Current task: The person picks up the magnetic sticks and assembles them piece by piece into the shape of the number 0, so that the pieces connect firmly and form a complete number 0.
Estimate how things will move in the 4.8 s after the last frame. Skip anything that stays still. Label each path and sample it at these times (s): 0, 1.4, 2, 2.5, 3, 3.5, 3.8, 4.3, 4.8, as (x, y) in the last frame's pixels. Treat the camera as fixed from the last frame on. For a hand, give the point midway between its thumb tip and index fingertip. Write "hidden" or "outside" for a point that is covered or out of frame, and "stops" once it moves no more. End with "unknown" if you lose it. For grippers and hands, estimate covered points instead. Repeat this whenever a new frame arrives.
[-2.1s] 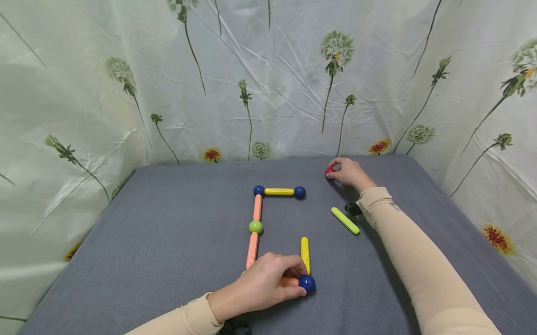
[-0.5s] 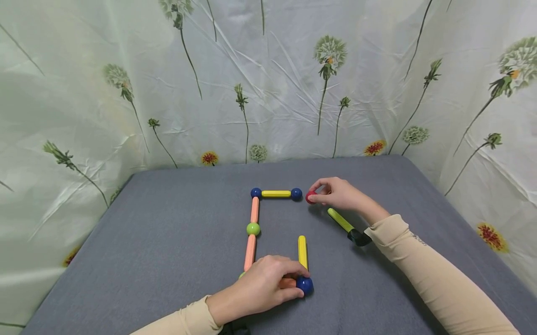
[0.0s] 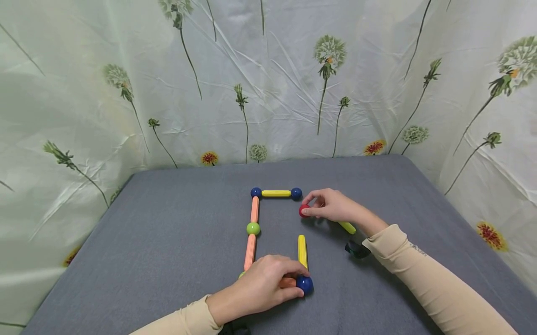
red magnetic ball: (304, 210) (300, 227) (300, 230) stops
left hand: (305, 289) (305, 289) (305, 289) (305, 289) (299, 273) (281, 231) (272, 211) (266, 194) (268, 194)
right hand: (301, 212) (296, 228) (297, 230) (299, 229) (305, 223) (320, 216) (329, 212) (338, 213) (336, 216)

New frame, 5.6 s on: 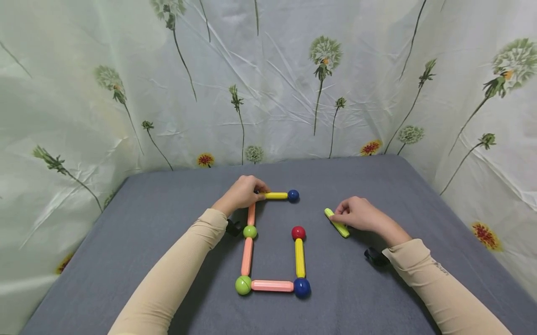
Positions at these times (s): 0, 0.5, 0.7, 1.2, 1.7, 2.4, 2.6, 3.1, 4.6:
lime green magnetic stick: (336, 222) (330, 220) (324, 217) (311, 211) (299, 212) (296, 212) stops
left hand: (265, 196) (265, 196) (265, 196) (266, 196) (265, 195) (265, 195) (265, 195) (265, 195) (253, 232)
right hand: (332, 222) (326, 218) (323, 216) (310, 210) (297, 211) (294, 211) (294, 212) (294, 214) (290, 235)

